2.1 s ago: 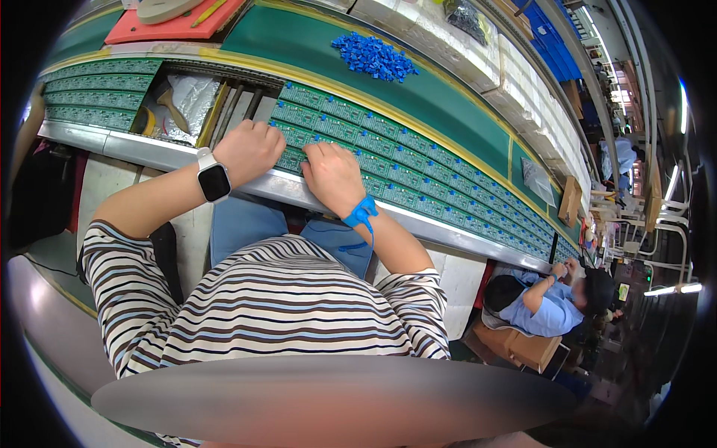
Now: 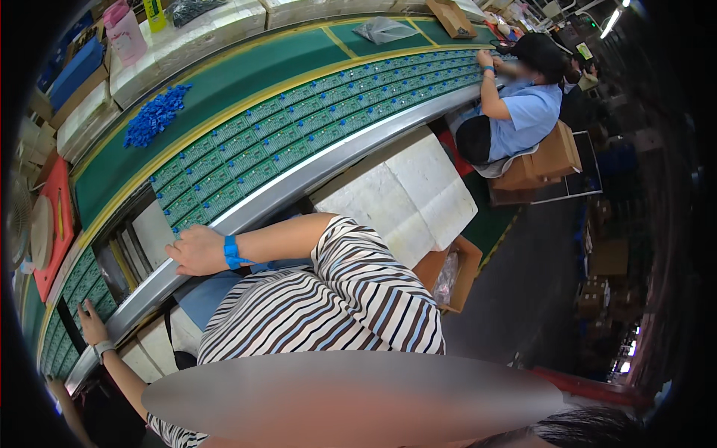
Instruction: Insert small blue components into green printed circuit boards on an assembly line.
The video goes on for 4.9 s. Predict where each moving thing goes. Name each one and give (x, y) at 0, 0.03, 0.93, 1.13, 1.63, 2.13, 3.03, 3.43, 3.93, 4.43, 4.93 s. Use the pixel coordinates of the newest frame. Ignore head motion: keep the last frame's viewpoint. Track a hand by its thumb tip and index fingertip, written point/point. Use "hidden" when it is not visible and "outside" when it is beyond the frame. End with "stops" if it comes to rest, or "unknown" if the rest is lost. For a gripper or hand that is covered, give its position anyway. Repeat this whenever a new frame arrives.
green circuit board panel: (90, 289) (90, 289) (127, 247) (132, 237) (130, 236) (126, 233) (121, 249) stops
small blue component: hidden hidden hidden hidden hidden hidden (143, 179) (137, 195) stops
small blue component: hidden hidden hidden hidden hidden hidden (124, 155) (101, 205) (104, 209) (110, 214) (113, 217)
left hand: (86, 301)/(77, 304) (87, 300)/(78, 303) (130, 280)/(115, 268) (133, 278)/(118, 264) (142, 283)/(124, 263) (150, 270)/(133, 252) (124, 158)/(122, 158) (99, 205)/(102, 201) (103, 212)/(104, 211) (108, 217)/(108, 214) (113, 222)/(112, 218)
right hand: (181, 275)/(178, 253) (181, 275)/(178, 253) (285, 165)/(284, 158) (298, 159)/(296, 152) (307, 166)/(302, 156) (211, 108)/(205, 102) (149, 177)/(146, 175) (143, 193)/(141, 190) (143, 193)/(142, 191) (180, 128)/(185, 119) (157, 145)/(157, 143)

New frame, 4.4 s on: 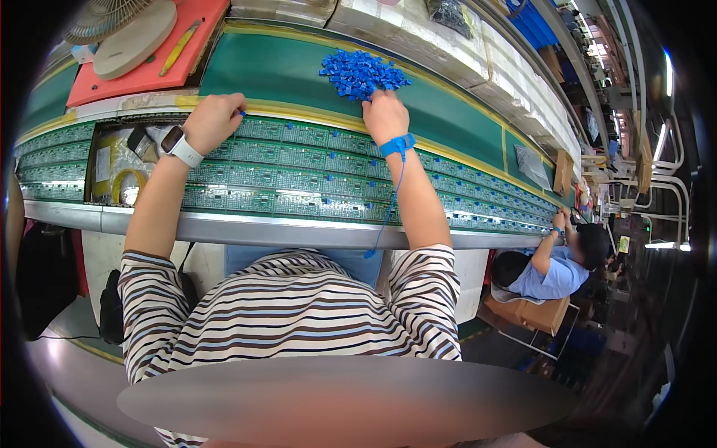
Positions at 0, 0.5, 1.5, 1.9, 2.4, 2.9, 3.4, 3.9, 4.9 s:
green circuit board panel: (240, 167) (240, 167) (240, 167) (240, 167) (240, 167) (240, 167) (248, 164) (282, 166) (282, 165)
small blue component: (242, 112) (240, 116) hidden hidden (278, 123) stops
small blue component: hidden (342, 96) (292, 145) (289, 147) (324, 153) stops
small blue component: hidden hidden (314, 79) (244, 126) (237, 142) (239, 142) (238, 142) (238, 142) hidden
small blue component: hidden hidden hidden hidden hidden (328, 101) (293, 146) (329, 151) (322, 176)
left hand: (237, 112)/(239, 108) (237, 120)/(238, 115) (310, 86)/(306, 82) (241, 132)/(241, 124) (232, 145)/(233, 139) (233, 146)/(235, 140) (191, 146)/(190, 132) (229, 143)/(230, 130) (272, 152)/(274, 144)
right hand: (363, 104)/(373, 102) (341, 102)/(341, 99) (294, 150)/(293, 143) (291, 151)/(292, 146) (328, 109)/(332, 100) (326, 108)/(329, 102) (304, 155)/(296, 150) (328, 154)/(330, 149) (323, 178)/(323, 175)

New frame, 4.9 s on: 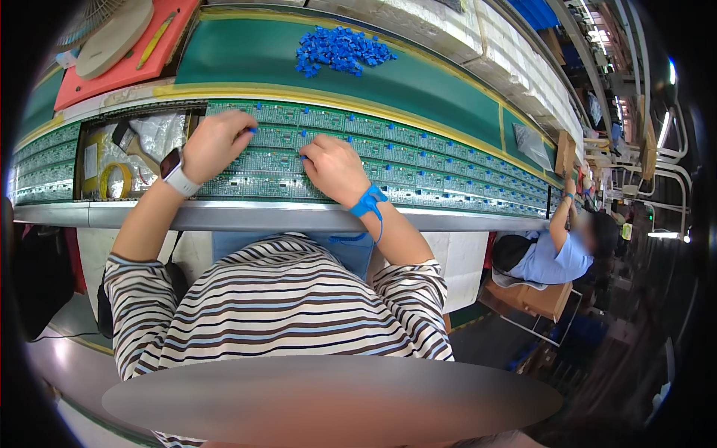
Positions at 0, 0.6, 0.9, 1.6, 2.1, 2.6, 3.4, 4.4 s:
small blue component: (252, 131) (249, 154) (248, 153) (251, 153) (251, 153) (251, 153) hidden hidden
small blue component: hidden hidden (306, 72) (326, 82) (303, 177) (302, 180) hidden hidden
small blue component: hidden hidden hidden (310, 73) (264, 132) (244, 179) (253, 172) hidden
left hand: (250, 134)/(252, 126) (244, 156)/(247, 151) (243, 156)/(246, 151) (306, 80)/(304, 76) (266, 138)/(259, 133) (240, 184)/(241, 176) (248, 178)/(250, 166) (228, 111)/(226, 105)
right hand: (307, 160)/(306, 156) (313, 83)/(315, 70) (303, 77)/(310, 70) (326, 84)/(330, 82) (306, 180)/(303, 175) (305, 183)/(304, 179) (323, 100)/(325, 92) (284, 96)/(288, 94)

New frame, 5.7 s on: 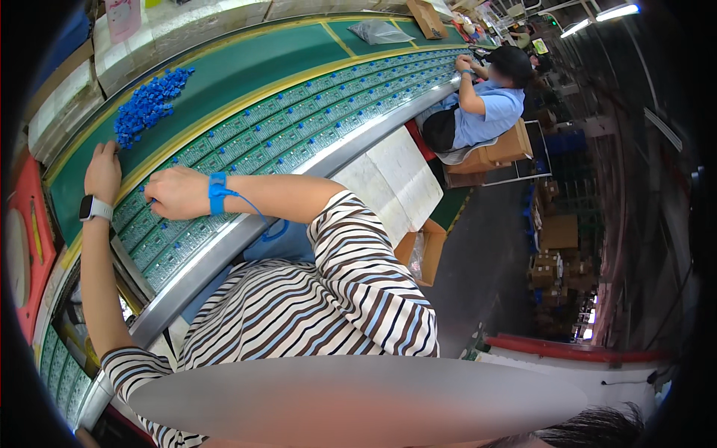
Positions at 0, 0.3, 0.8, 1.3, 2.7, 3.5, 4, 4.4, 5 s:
green circuit board panel: (62, 375) (62, 375) (62, 375) (62, 375) (62, 375) (62, 375) (82, 331) (89, 325) (99, 301)
small blue component: (149, 199) (138, 199) (113, 218) (107, 223) (111, 221) (111, 221) (111, 221) hidden hidden
small blue component: (115, 146) (94, 195) (104, 232) (112, 228) (125, 235) (135, 226) (135, 226) hidden hidden
small blue component: hidden hidden hidden hidden (144, 135) (150, 244) (149, 243) hidden hidden
left hand: (113, 154)/(112, 148) (91, 199)/(92, 190) (105, 235)/(101, 225) (113, 234)/(109, 229) (127, 238)/(124, 230) (107, 259)/(98, 246) (93, 317)/(80, 313) (107, 312)/(94, 304) (132, 283)/(116, 271)
right hand: (157, 211)/(155, 204) (149, 200)/(142, 199) (128, 210)/(126, 210) (125, 208)/(125, 206) (147, 140)/(150, 132) (152, 244)/(150, 241) (155, 242)/(154, 238) (132, 211)/(133, 204) (143, 131)/(150, 127)

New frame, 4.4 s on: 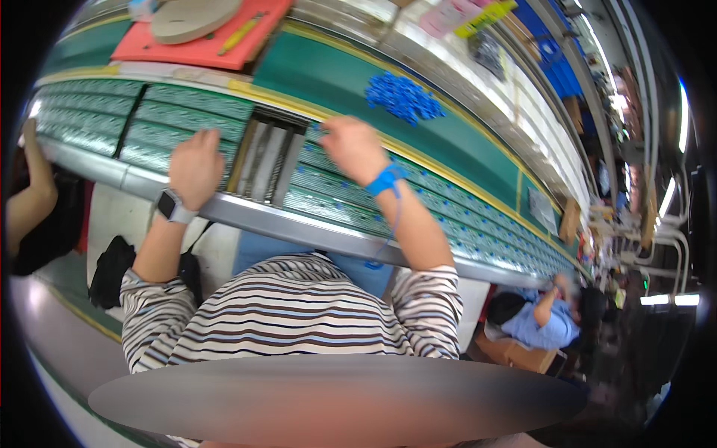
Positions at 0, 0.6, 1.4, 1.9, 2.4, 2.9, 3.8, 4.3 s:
green circuit board panel: (183, 134) (217, 143) (237, 144) (236, 142) (236, 142) (236, 142) (244, 145) (244, 148)
small blue component: hidden hidden (295, 156) (296, 191) (295, 191) (294, 191) hidden hidden
small blue component: hidden hidden hidden hidden (367, 121) (360, 129) (343, 161) (338, 175)
left hand: (215, 154)/(215, 135) (264, 172)/(267, 151) (295, 163)/(299, 152) (289, 194)/(297, 187) (288, 194)/(297, 187) (289, 194)/(296, 186) (269, 189)/(279, 162) (291, 193)/(302, 167)
right hand: (324, 140)/(328, 136) (381, 108)/(385, 111) (368, 106)/(368, 98) (371, 114)/(370, 113) (367, 122)/(371, 121) (362, 129)/(366, 130) (345, 166)/(342, 159) (338, 178)/(336, 170)

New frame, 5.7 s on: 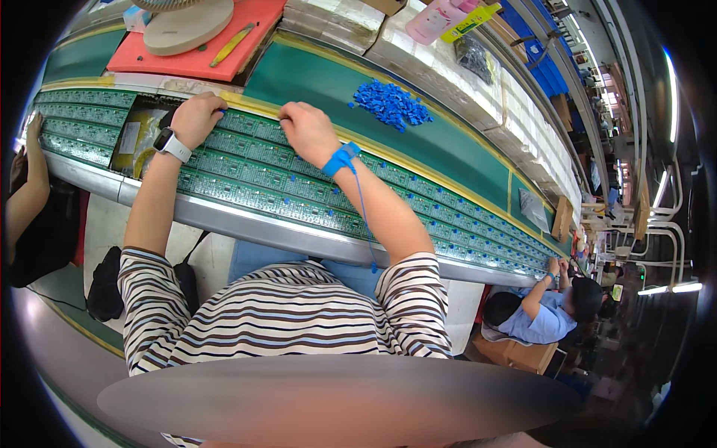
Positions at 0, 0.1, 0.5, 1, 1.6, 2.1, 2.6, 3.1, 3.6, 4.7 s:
small blue component: (281, 119) (274, 121) (270, 122) (266, 122) hidden hidden hidden hidden hidden hidden
small blue component: hidden hidden hidden hidden hidden (339, 101) (289, 108) (214, 133) stops
small blue component: hidden hidden hidden hidden hidden hidden (342, 112) (288, 127) (263, 143) (262, 143)
left hand: (218, 114)/(220, 108) (219, 114)/(222, 108) (214, 106)/(212, 93) (196, 102)/(187, 94) (206, 99)/(201, 84) (337, 103)/(334, 101) (286, 110)/(286, 103) (211, 137)/(213, 132) (211, 134)/(214, 130) (207, 149)/(212, 128)
right hand: (286, 122)/(282, 117) (277, 122)/(273, 118) (272, 124)/(271, 122) (277, 120)/(274, 112) (348, 112)/(345, 107) (342, 110)/(345, 108) (340, 116)/(344, 113) (289, 129)/(289, 125) (265, 148)/(265, 143) (263, 147)/(265, 144)

